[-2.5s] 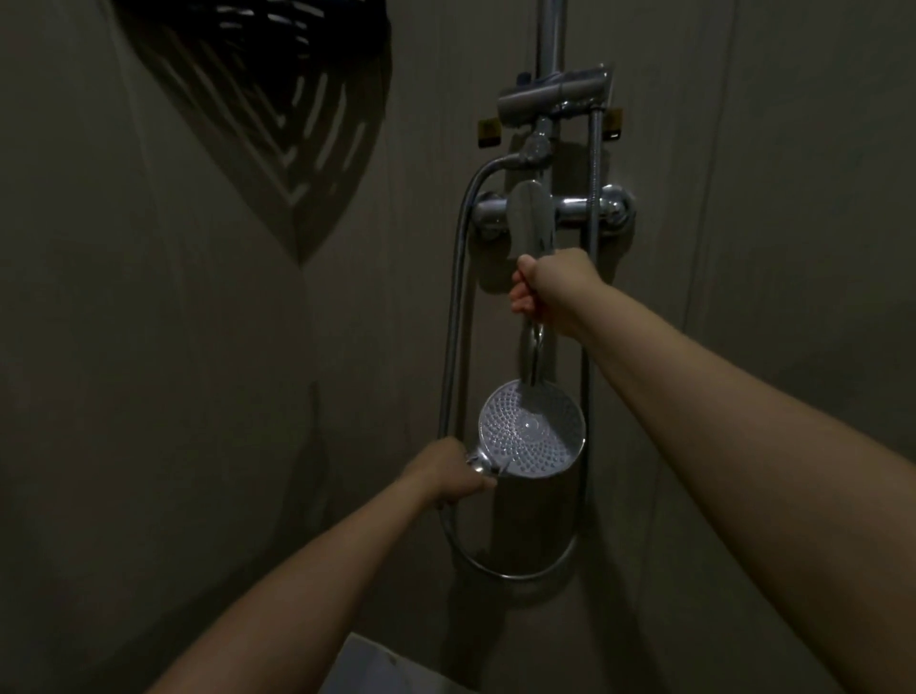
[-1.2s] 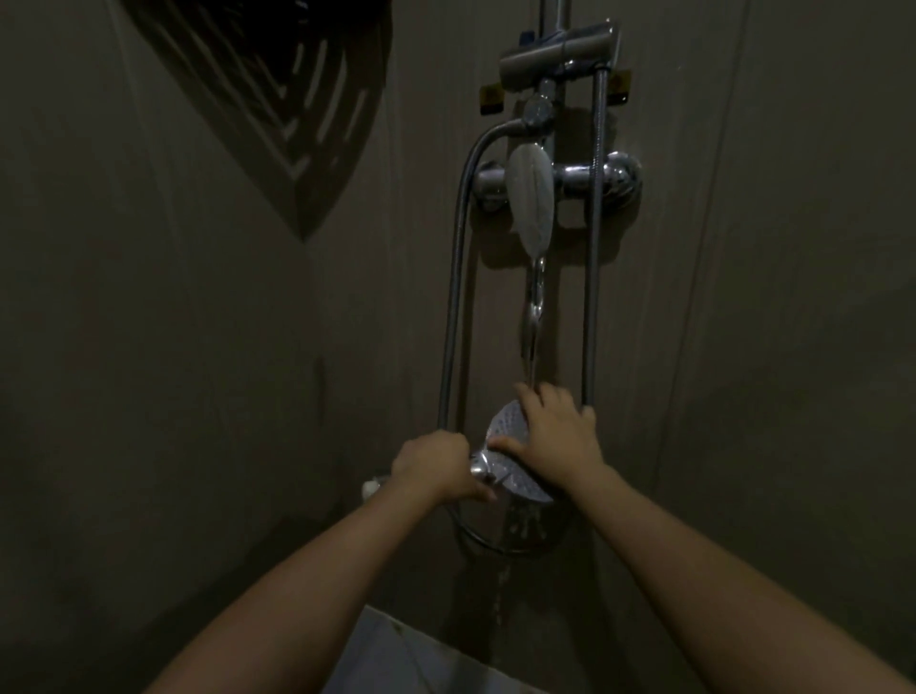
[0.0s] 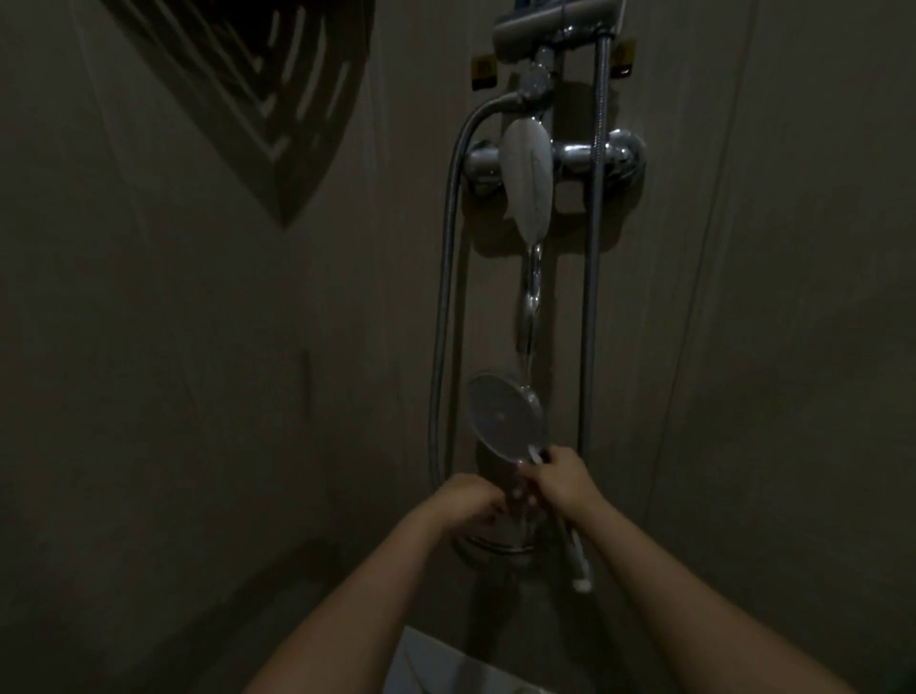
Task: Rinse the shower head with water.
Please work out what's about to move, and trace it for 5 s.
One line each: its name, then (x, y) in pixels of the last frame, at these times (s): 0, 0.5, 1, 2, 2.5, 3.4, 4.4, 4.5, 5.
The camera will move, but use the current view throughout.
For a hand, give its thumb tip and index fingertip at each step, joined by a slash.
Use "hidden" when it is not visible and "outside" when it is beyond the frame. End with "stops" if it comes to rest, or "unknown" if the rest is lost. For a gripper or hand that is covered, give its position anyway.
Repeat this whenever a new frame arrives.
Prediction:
round chrome shower head: (508, 421) (492, 419) (489, 416) (409, 469) (427, 476) (491, 438) (514, 427) stops
left hand: (498, 503)/(506, 509) (475, 432)/(472, 423) (451, 406)/(463, 408) (396, 495)/(396, 486) (420, 491)/(423, 485) (450, 436)/(457, 429) (474, 418)/(483, 413) (454, 405)/(478, 411) (491, 408)/(455, 391)
right hand: (517, 463)/(516, 465) (498, 477)/(505, 476) (549, 469)/(556, 467) (489, 415)/(491, 397) (485, 398)/(495, 397) (543, 505)/(555, 494) (572, 460)/(585, 444) (584, 454)/(587, 437) (546, 440)/(547, 431)

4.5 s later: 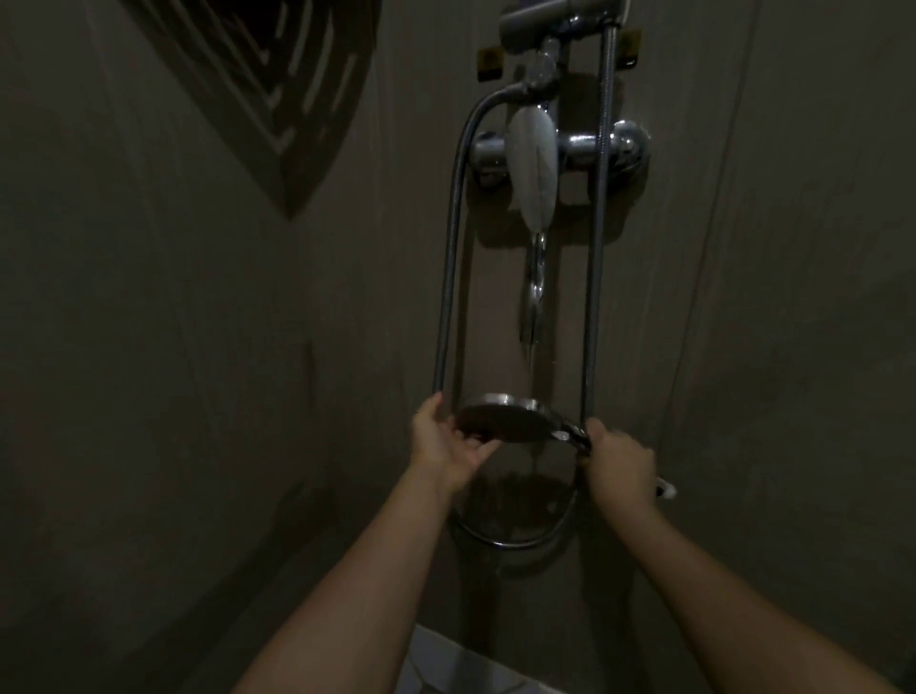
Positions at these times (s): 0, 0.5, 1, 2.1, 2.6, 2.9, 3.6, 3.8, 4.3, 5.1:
round chrome shower head: (511, 419) (510, 419) (507, 386) (448, 380) (403, 355) (404, 354) (434, 369) (436, 374) (442, 349) (440, 381)
left hand: (457, 395)/(481, 401) (494, 398)/(457, 382) (576, 423)/(570, 377) (485, 413)/(497, 409) (455, 368)/(452, 358) (453, 371)/(449, 367) (461, 405)/(458, 391) (462, 416)/(464, 396) (460, 448)/(457, 424) (414, 468)/(400, 469)
right hand: (586, 445)/(589, 428) (548, 431)/(549, 421) (579, 424)/(580, 423) (486, 418)/(499, 428) (520, 418)/(531, 411) (547, 359)/(550, 344) (464, 314)/(479, 303) (440, 365)/(443, 336) (450, 333)/(453, 307) (466, 258)/(460, 312)

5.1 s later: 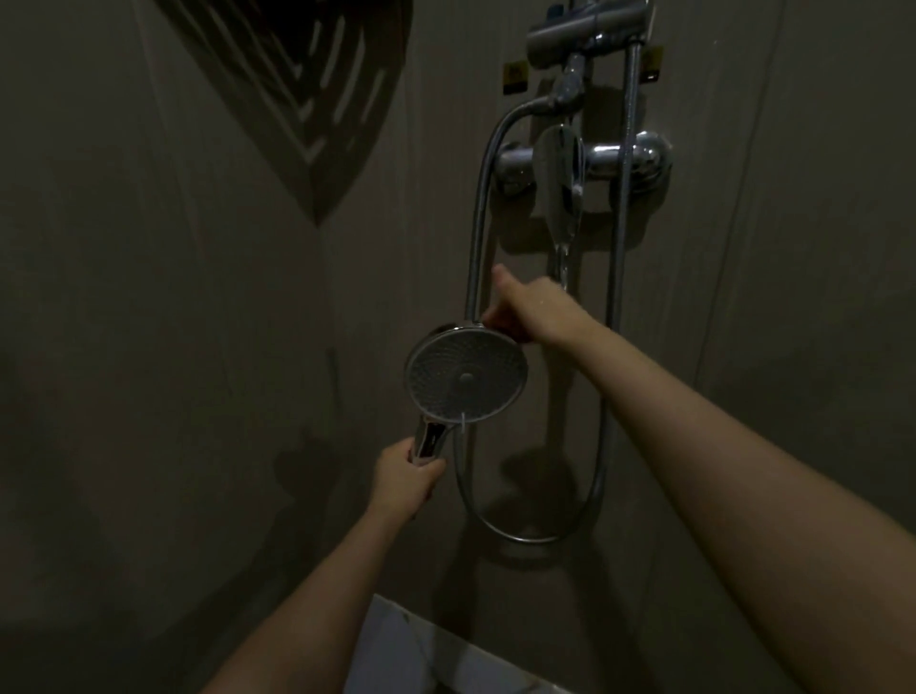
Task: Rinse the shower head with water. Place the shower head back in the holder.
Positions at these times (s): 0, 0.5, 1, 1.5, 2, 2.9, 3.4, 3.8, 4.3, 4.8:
round chrome shower head: (464, 381) (469, 383) (427, 321) (400, 10) outside outside outside outside outside outside
metal shower hose: (530, 541) (530, 541) (530, 541) (530, 541) (530, 541) (583, 492) (579, 457) (585, 421) (588, 393) (617, 347)
left hand: (438, 464)/(425, 465) (450, 459)/(438, 463) (470, 413)/(455, 424) (458, 166)/(440, 139) outside outside outside outside outside outside
right hand: (494, 262)/(485, 314) (516, 286)/(490, 334) (443, 313)/(442, 285) outside outside (626, 106)/(610, 108) (598, 66)/(620, 93) (621, 8)/(612, 39) outside outside

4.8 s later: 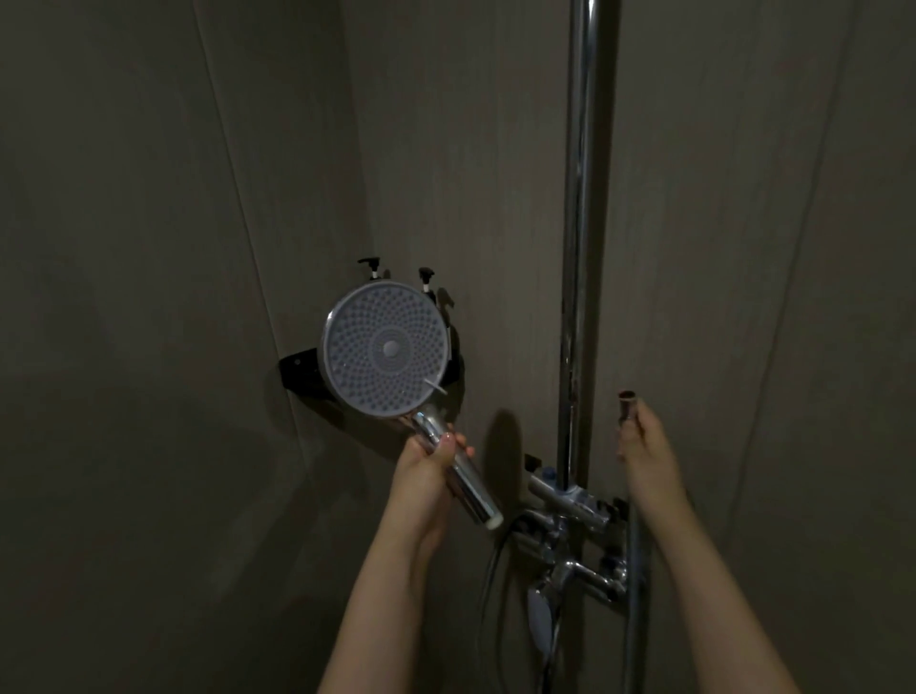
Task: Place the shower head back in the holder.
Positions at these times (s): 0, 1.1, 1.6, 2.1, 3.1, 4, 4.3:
round chrome shower head: (391, 358) (261, 374) (248, 376) (239, 396) (250, 394) (254, 401) (254, 402)
metal shower hose: (634, 630) (572, 625) (576, 617) (574, 623) (560, 616) stops
left hand: (454, 433)/(453, 429) (375, 405)/(377, 401) (366, 407)/(368, 404) (360, 414)/(364, 412) (374, 416)/(371, 416) stops
right hand: (624, 418)/(625, 390) (484, 484)/(472, 448) (489, 467)/(479, 461) (465, 493)/(459, 469) (480, 464)/(465, 482) (469, 481)/(470, 485) (469, 472)/(468, 473)

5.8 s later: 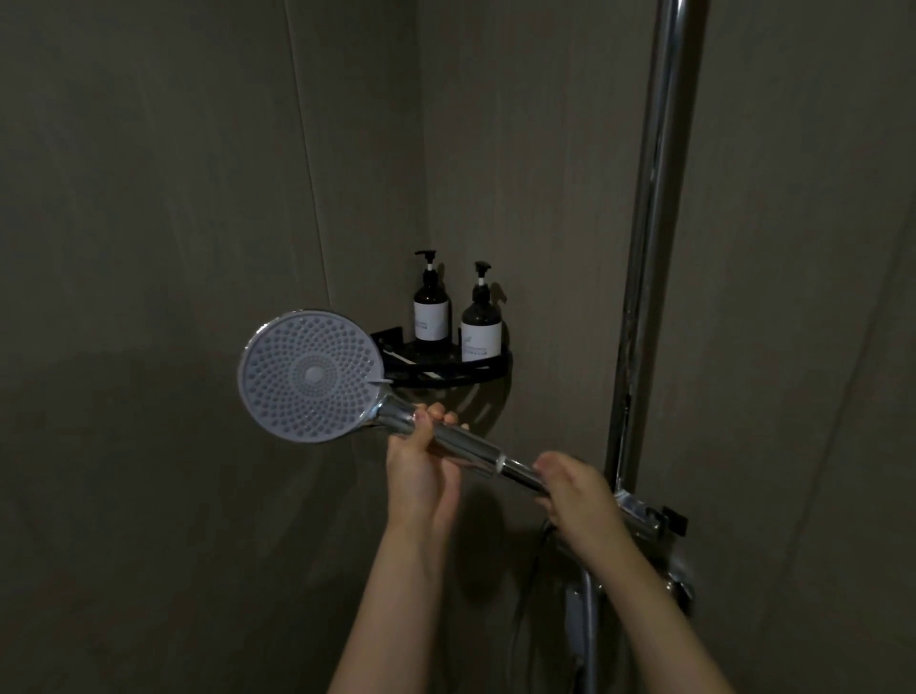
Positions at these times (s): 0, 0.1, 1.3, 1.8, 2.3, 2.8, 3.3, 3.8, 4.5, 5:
round chrome shower head: (318, 379) (323, 379) (319, 379) (319, 380) (323, 380) (325, 379) (349, 359) (371, 368) (359, 375) (404, 379)
metal shower hose: (591, 637) (592, 638) (591, 643) (583, 648) (590, 648) (580, 647) (565, 657) (553, 653) (557, 667) (549, 693)
left hand: (431, 405)/(430, 403) (434, 405)/(433, 403) (432, 409)/(429, 406) (432, 410)/(430, 409) (435, 409)/(433, 408) (439, 412)/(434, 407) (454, 404)/(447, 402) (475, 404)/(466, 424) (456, 413)/(441, 454) (473, 433)/(461, 459)
right hand: (530, 455)/(524, 474) (540, 446)/(521, 455) (523, 458)/(521, 476) (516, 467)/(517, 471) (515, 483)/(511, 469) (506, 477)/(502, 493) (478, 495)/(492, 494) (467, 538)/(488, 528) (456, 555)/(474, 544) (480, 545)/(482, 543)

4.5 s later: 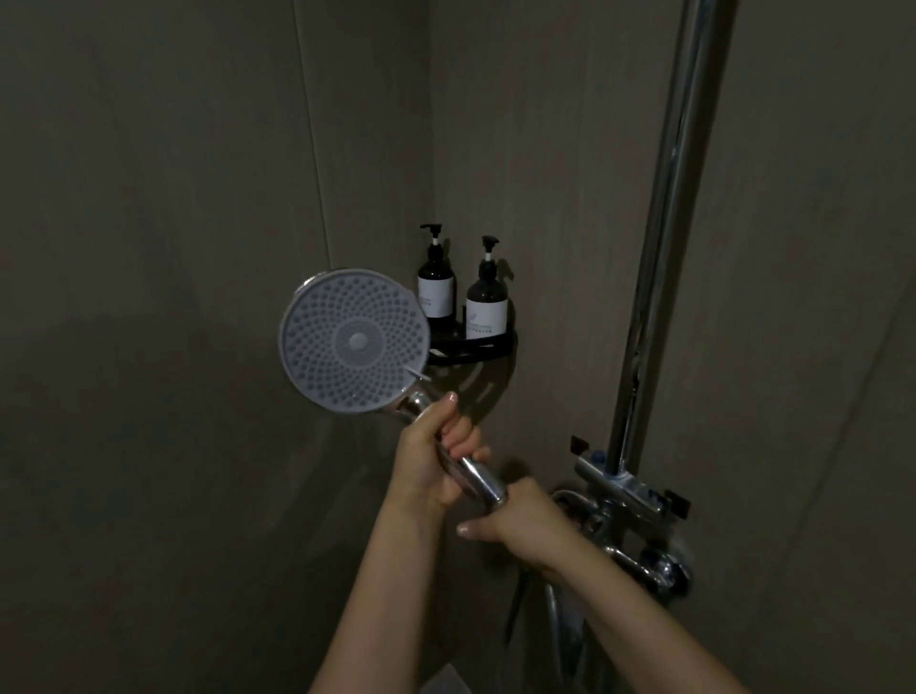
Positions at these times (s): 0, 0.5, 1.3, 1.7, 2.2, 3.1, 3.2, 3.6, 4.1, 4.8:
round chrome shower head: (359, 348) (407, 354) (459, 367) (445, 366) (433, 379) (432, 383) (432, 383) (440, 387) (474, 395) (518, 413)
metal shower hose: (554, 644) (545, 668) (527, 679) outside outside outside outside outside outside outside
left hand: (459, 389)/(443, 430) (475, 410)/(463, 437) (509, 440)/(517, 454) (492, 437)/(487, 459) (483, 449)/(482, 474) (483, 455)/(476, 473) (483, 455)/(476, 472) (490, 459)/(481, 477) (502, 476)/(503, 477) (520, 497)/(514, 474)
right hand: (456, 532)/(473, 521) (480, 522)/(481, 521) (474, 561)/(490, 556) (562, 509)/(569, 534) (580, 513)/(580, 517) (602, 524)/(588, 527) (602, 527)/(590, 526) (607, 535)/(590, 521) (599, 578)/(592, 578) (564, 602)/(569, 610)

